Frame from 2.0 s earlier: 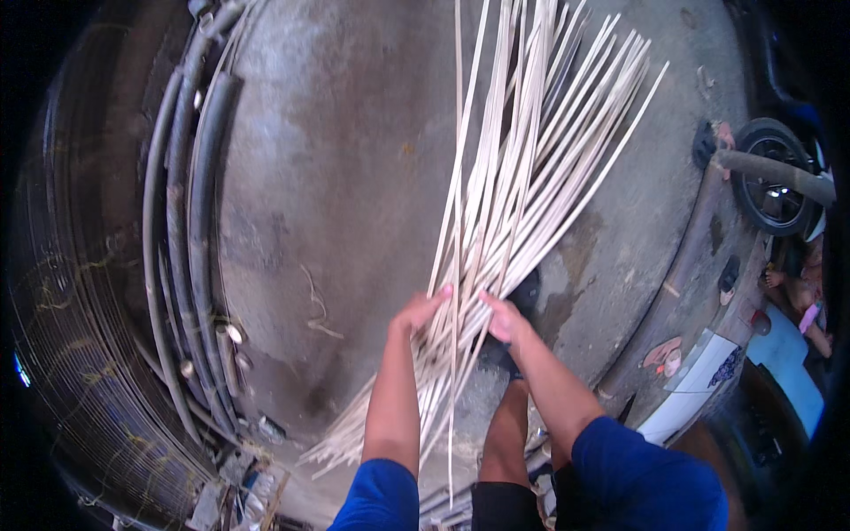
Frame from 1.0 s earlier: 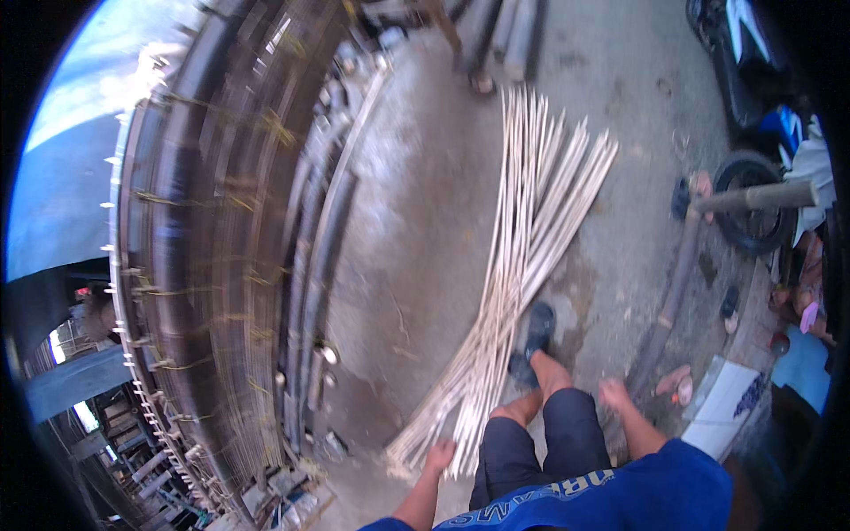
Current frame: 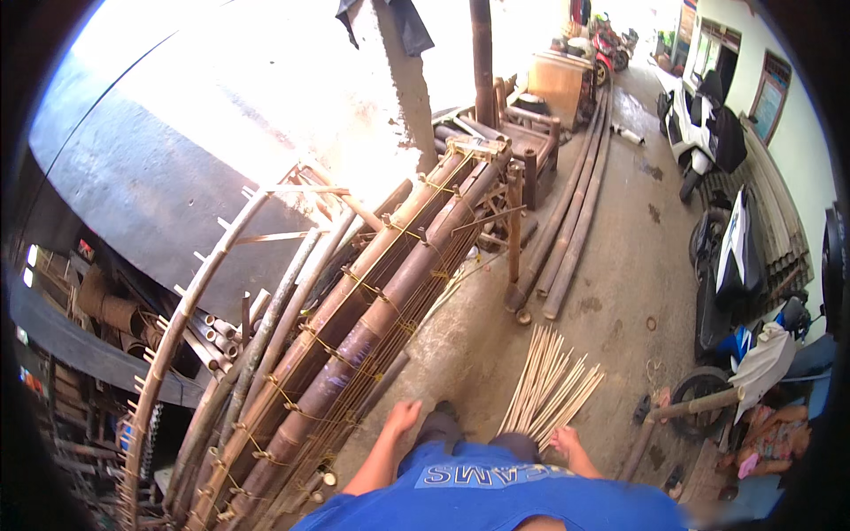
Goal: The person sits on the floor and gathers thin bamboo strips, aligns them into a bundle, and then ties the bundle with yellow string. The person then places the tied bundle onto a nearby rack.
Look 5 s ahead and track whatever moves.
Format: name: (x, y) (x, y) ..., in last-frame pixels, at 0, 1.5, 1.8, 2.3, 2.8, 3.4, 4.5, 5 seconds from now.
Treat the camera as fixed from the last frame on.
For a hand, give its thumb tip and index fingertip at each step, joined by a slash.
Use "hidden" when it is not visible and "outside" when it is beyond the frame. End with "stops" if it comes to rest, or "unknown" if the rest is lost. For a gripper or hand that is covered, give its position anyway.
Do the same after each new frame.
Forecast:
yellow string: hidden (434, 200) (458, 209) (450, 221) (438, 184) stops
yellow string: hidden (468, 146) (468, 146) (468, 146) (480, 148) (489, 152) (457, 145) (457, 145)
yellow string: hidden (411, 221) (411, 221) (411, 221) (411, 221) hidden (406, 241) (380, 234)
left hand: (425, 401)/(422, 405) (443, 202)/(443, 203) (437, 201)/(438, 204) (402, 188)/(398, 194) (470, 176)/(463, 175) (466, 171)/(465, 174) (400, 250)/(394, 251) (398, 246)/(398, 248)
right hand: (557, 425)/(554, 431) (409, 181)/(424, 186) (471, 213)/(481, 217) (604, 212)/(606, 223) (499, 142)/(495, 145) (501, 159)/(506, 167) (447, 234)/(438, 242) (383, 223)/(391, 233)

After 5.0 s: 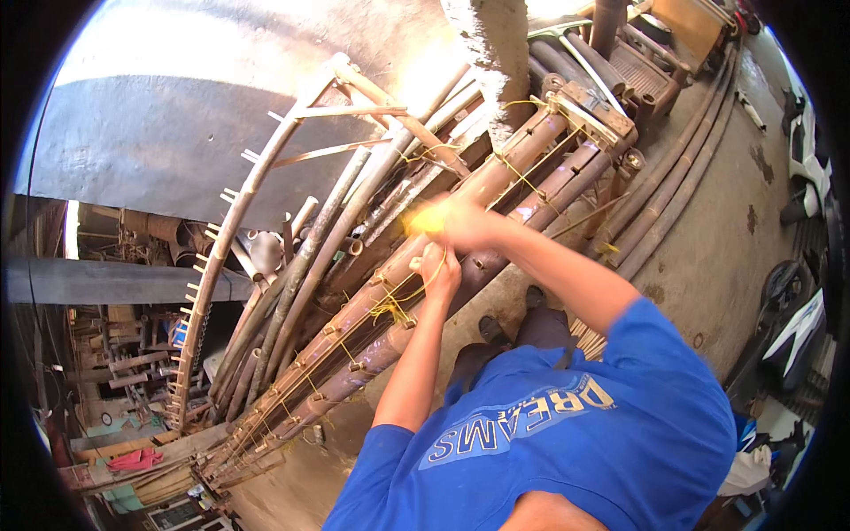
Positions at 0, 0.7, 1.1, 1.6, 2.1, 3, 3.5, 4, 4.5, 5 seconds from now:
yellow string: (428, 239) (465, 235) (465, 235) (465, 235) (465, 235) (465, 235) (465, 235) (465, 235) hidden hidden
left hand: (453, 241)/(454, 239) (386, 236)/(387, 233) (404, 286)/(406, 278) (359, 236)/(367, 237) (354, 328)/(352, 321) (326, 283)/(331, 283) (327, 355)/(324, 349) (312, 359)/(319, 356) (284, 336)/(287, 329) (295, 384)/(296, 376)
right hand: (429, 244)/(440, 250) (449, 329)/(439, 326) (354, 277)/(374, 274) (412, 360)/(427, 363) (385, 350)/(373, 353) (369, 392)/(372, 383) (280, 381)/(279, 387) (321, 418)/(338, 419) (316, 435)/(313, 428) (263, 381)/(278, 372)

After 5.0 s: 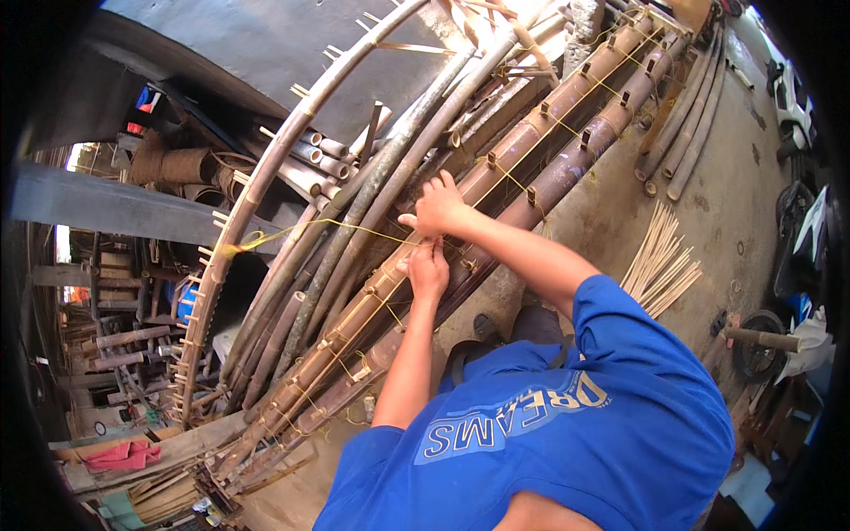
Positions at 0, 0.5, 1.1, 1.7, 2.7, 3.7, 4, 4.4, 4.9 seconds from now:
yellow string: (418, 242) (450, 251) (338, 368) stops
yellow string: hidden hidden (384, 316) (394, 321) (303, 368) (317, 393) (305, 404) (292, 397) (305, 420)
left hand: (436, 242)/(433, 235) (404, 197)/(414, 200) (383, 307)/(378, 301) (378, 302)/(383, 299) (343, 350)/(340, 342) (292, 351)/(293, 343) (315, 392)/(310, 381) (308, 390)/(313, 384) (271, 365)/(276, 357)
right hand: (392, 232)/(409, 226) (463, 317)/(483, 319) (402, 317)/(396, 328) (397, 373)/(416, 370) (294, 365)/(309, 351) (352, 424)/(350, 423) (273, 416)/(277, 415) (268, 402)/(285, 397) (333, 429)/(329, 434)

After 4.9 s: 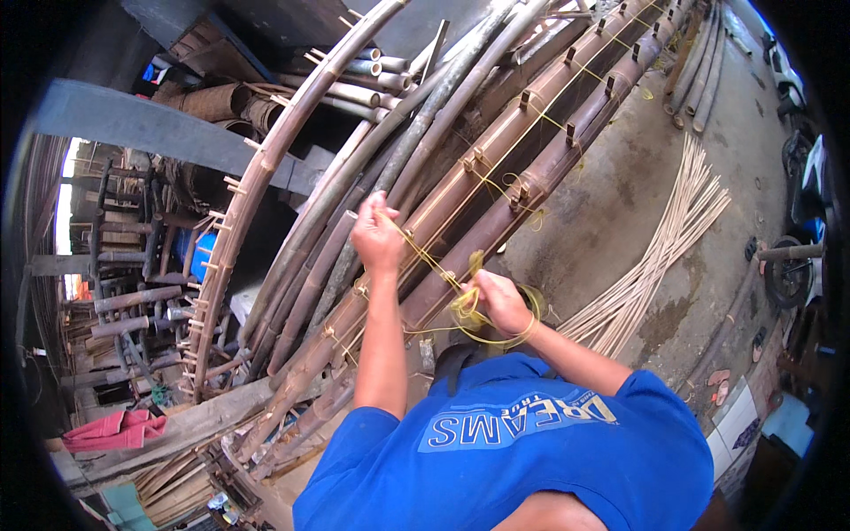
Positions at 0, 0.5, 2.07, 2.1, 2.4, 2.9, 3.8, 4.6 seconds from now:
yellow string: (438, 268) (431, 276) (426, 255) stops
yellow string: (376, 316) (376, 316) (376, 316) (376, 316) (363, 330) (396, 324) (386, 310) (316, 347)
left hand: (379, 201)/(384, 196) (386, 199)/(387, 197) (344, 293)/(344, 298) (365, 304)/(364, 303) (387, 305)/(381, 302) (380, 304)/(382, 301) (167, 324)/(161, 319) (350, 346)/(358, 341)
right hand: (481, 276)/(469, 294) (451, 326)/(463, 332) (465, 342)/(456, 351) (447, 338)/(436, 347) (288, 378)/(293, 381) (402, 370)/(423, 363) (460, 336)/(449, 336) (306, 350)/(327, 349)

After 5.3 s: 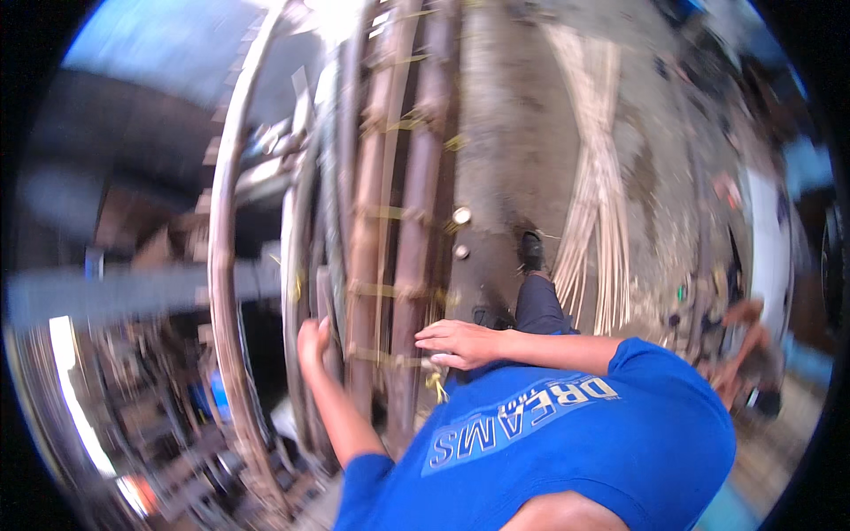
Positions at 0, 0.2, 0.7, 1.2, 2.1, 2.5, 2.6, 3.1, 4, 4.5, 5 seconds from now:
single thin bamboo strip: hidden hidden (593, 182) (611, 172) outside (406, 40) (400, 59) outside outside outside outside
left hand: (322, 322)/(314, 329) (349, 231)/(345, 230) (584, 220)/(579, 208) (588, 212)/(583, 208) (466, 18)/(458, 20) (385, 127)/(396, 146) (372, 148)/(384, 167) outside/(388, 3) outside outside outside
right hand: (437, 362)/(424, 346) (504, 258)/(501, 254) (592, 175)/(591, 177) (612, 164)/(613, 166) outside (405, 25)/(400, 37) (413, 39)/(411, 54) outside outside outside outside

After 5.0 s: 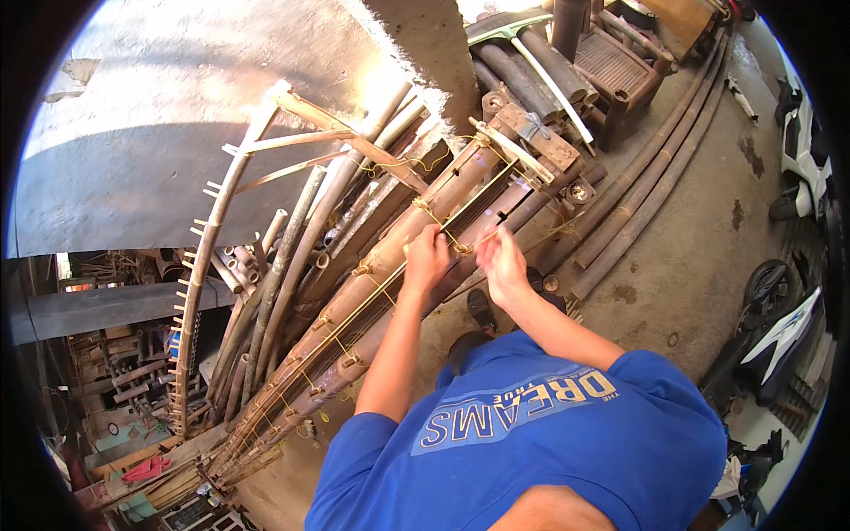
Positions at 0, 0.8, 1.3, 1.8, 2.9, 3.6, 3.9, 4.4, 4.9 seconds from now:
single thin bamboo strip: (365, 303) (370, 300) (362, 303) (362, 303) (413, 259) (356, 311) (339, 327) (326, 344) (339, 332)
yellow string: (445, 232) (462, 266) (460, 250) (424, 237) (444, 226) stops
yellow string: (502, 157) (502, 157) (502, 157) (502, 157) (529, 182) (497, 157) stops
yellow string: (382, 289) (382, 289) (382, 289) (382, 289) (382, 289) (382, 289) (384, 294) (330, 311) (399, 311)
left hand: (439, 237)/(436, 231) (440, 231)/(441, 233) (428, 214)/(434, 216) (243, 166)/(245, 173) (499, 164)/(500, 166) (354, 190)/(356, 189) (393, 287)/(383, 278) (381, 288)/(379, 279) (384, 285)/(387, 283)
right hand: (487, 231)/(479, 237) (458, 332)/(483, 334) (476, 314)/(492, 319) (503, 290)/(509, 289) (547, 239)/(560, 241) (536, 296)/(518, 307) (401, 294)/(391, 296) (318, 312)/(343, 316) (402, 360)/(419, 358)

